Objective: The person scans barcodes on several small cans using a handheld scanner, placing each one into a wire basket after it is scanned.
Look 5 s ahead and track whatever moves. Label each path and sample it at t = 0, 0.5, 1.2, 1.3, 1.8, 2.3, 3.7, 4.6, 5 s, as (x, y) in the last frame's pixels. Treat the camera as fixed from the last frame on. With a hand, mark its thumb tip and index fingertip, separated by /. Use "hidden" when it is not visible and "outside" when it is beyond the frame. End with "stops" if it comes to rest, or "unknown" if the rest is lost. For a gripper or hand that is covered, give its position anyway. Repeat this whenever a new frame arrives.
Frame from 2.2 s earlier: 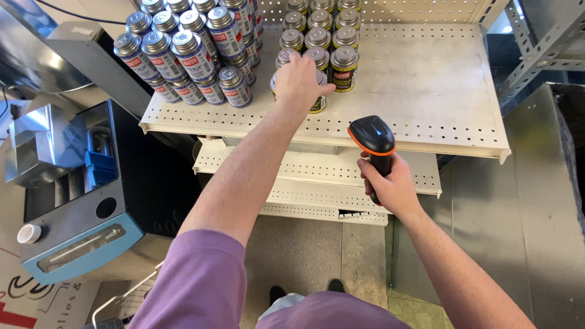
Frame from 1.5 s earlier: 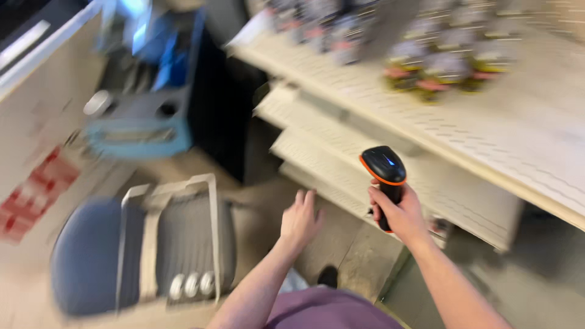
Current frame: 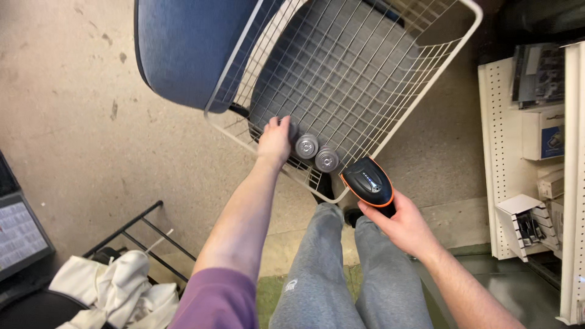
black and orange barcode scanner: (370, 186) (465, 196) outside outside outside hidden hidden hidden hidden
small can with white and red label: (287, 131) (399, 192) hidden hidden hidden hidden hidden hidden hidden
left hand: (285, 137)/(289, 119) (375, 197)/(356, 152) outside outside outside outside unknown
right hand: (359, 206)/(361, 191) (439, 221)/(444, 221) outside outside outside unknown

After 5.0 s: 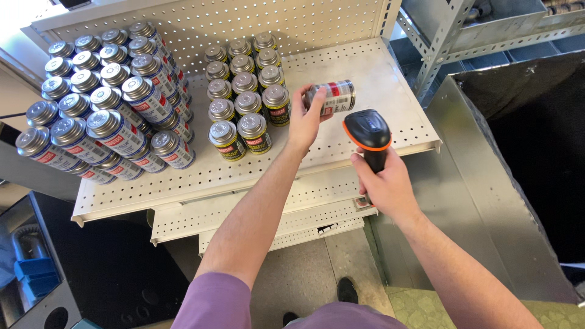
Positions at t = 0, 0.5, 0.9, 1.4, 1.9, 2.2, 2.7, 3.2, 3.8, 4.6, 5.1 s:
black and orange barcode scanner: (369, 138) (379, 123) (392, 125) (391, 127) (327, 146) (258, 241) outside outside outside (268, 225) (294, 166)
small can with white and red label: (332, 98) (328, 42) (321, 46) (322, 39) stops
small can with white and red label: outside outside outside outside outside outside outside outside outside (252, 277) (247, 184)
left hand: (321, 89)/(310, 83) (341, 36)/(310, 34) (333, 40)/(306, 39) (337, 31)/(303, 28) (306, 231)/(303, 226) outside outside outside outside (239, 294)/(240, 277) (232, 193)/(230, 181)
right hand: (356, 159)/(358, 155) (366, 140)/(368, 143) (381, 140)/(380, 141) (381, 142)/(379, 144) (320, 166)/(318, 164) (266, 262)/(272, 261) outside outside outside (266, 245)/(262, 240) (284, 187)/(286, 183)

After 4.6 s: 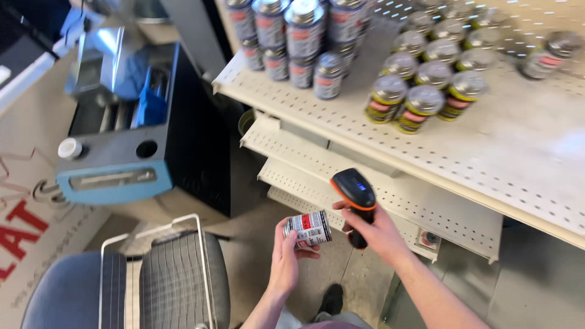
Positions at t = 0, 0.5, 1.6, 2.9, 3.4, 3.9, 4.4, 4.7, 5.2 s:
black and orange barcode scanner: (356, 198) (432, 165) (473, 196) (459, 196) (532, 191) (583, 176) outside outside outside
small can with white and red label: (308, 228) (362, 149) (443, 115) (441, 119) (541, 87) outside (572, 70) (566, 73) hidden
left hand: (291, 233)/(295, 220) (346, 149)/(346, 136) (427, 110)/(426, 91) (430, 113)/(428, 89) (579, 93)/(555, 51) outside outside/(582, 51) outside outside
right hand: (343, 212)/(340, 206) (408, 177)/(409, 175) (439, 203)/(438, 203) (424, 205)/(422, 207) (496, 200)/(495, 208) (554, 184)/(548, 190) (571, 174)/(561, 182) outside (581, 156)/outside

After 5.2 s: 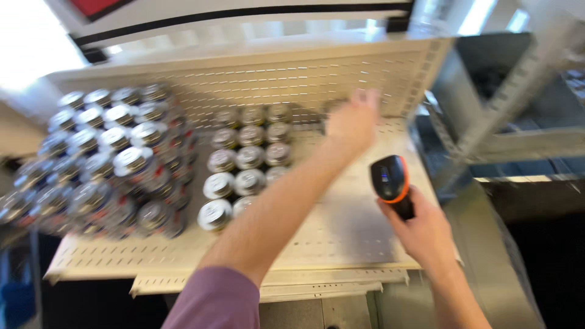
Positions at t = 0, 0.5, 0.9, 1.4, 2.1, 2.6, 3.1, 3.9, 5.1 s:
black and orange barcode scanner: (392, 185) (342, 249) outside outside outside outside outside outside outside
small can with white and red label: hidden hidden outside outside outside outside outside (246, 326) (205, 269)
left hand: (370, 120)/(369, 99) outside outside outside outside outside outside (221, 326)/(235, 303) (186, 268)/(192, 240)
right hand: (383, 206)/(395, 191) (335, 272)/(358, 269) outside outside outside outside outside outside outside

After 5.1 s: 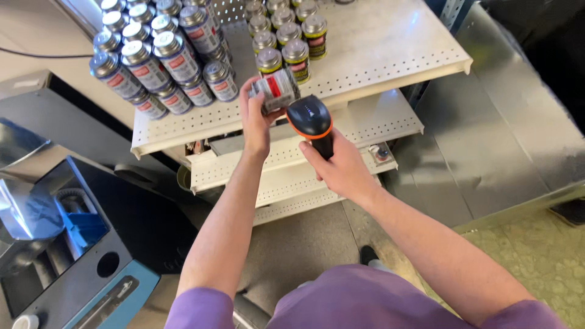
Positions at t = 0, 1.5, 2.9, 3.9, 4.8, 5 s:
black and orange barcode scanner: (312, 125) (345, 100) (322, 107) (415, 46) (448, 11) (441, 12)
small can with white and red label: (275, 90) (294, 103) (284, 87) outside outside outside
left hand: (260, 93)/(257, 78) (271, 92)/(276, 89) (267, 76)/(271, 74) outside outside outside
right hand: (302, 144)/(310, 147) (329, 119)/(332, 117) (313, 128)/(318, 134) (399, 59)/(402, 64) (434, 20)/(434, 29) (428, 21)/(428, 30)

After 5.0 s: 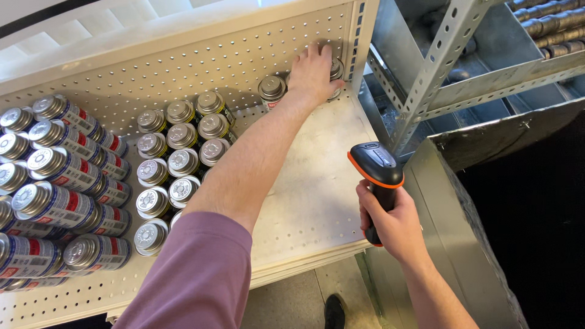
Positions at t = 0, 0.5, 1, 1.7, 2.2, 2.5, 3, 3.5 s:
black and orange barcode scanner: (377, 177) (365, 186) (348, 191) (351, 187) (340, 213) (290, 209) (273, 215) (270, 221)
left hand: (344, 85)/(326, 54) (340, 92)/(324, 59) (306, 77)/(330, 45) (321, 80)/(337, 64) (322, 181)/(317, 148) (197, 292)/(192, 278) (146, 292)/(149, 278) (157, 286)/(160, 279)
right hand: (361, 190)/(362, 197) (349, 199)/(350, 205) (334, 205)/(337, 209) (338, 204)/(339, 206) (340, 205)/(327, 183) (297, 236)/(298, 206) (283, 238)/(280, 209) (279, 244)/(280, 209)

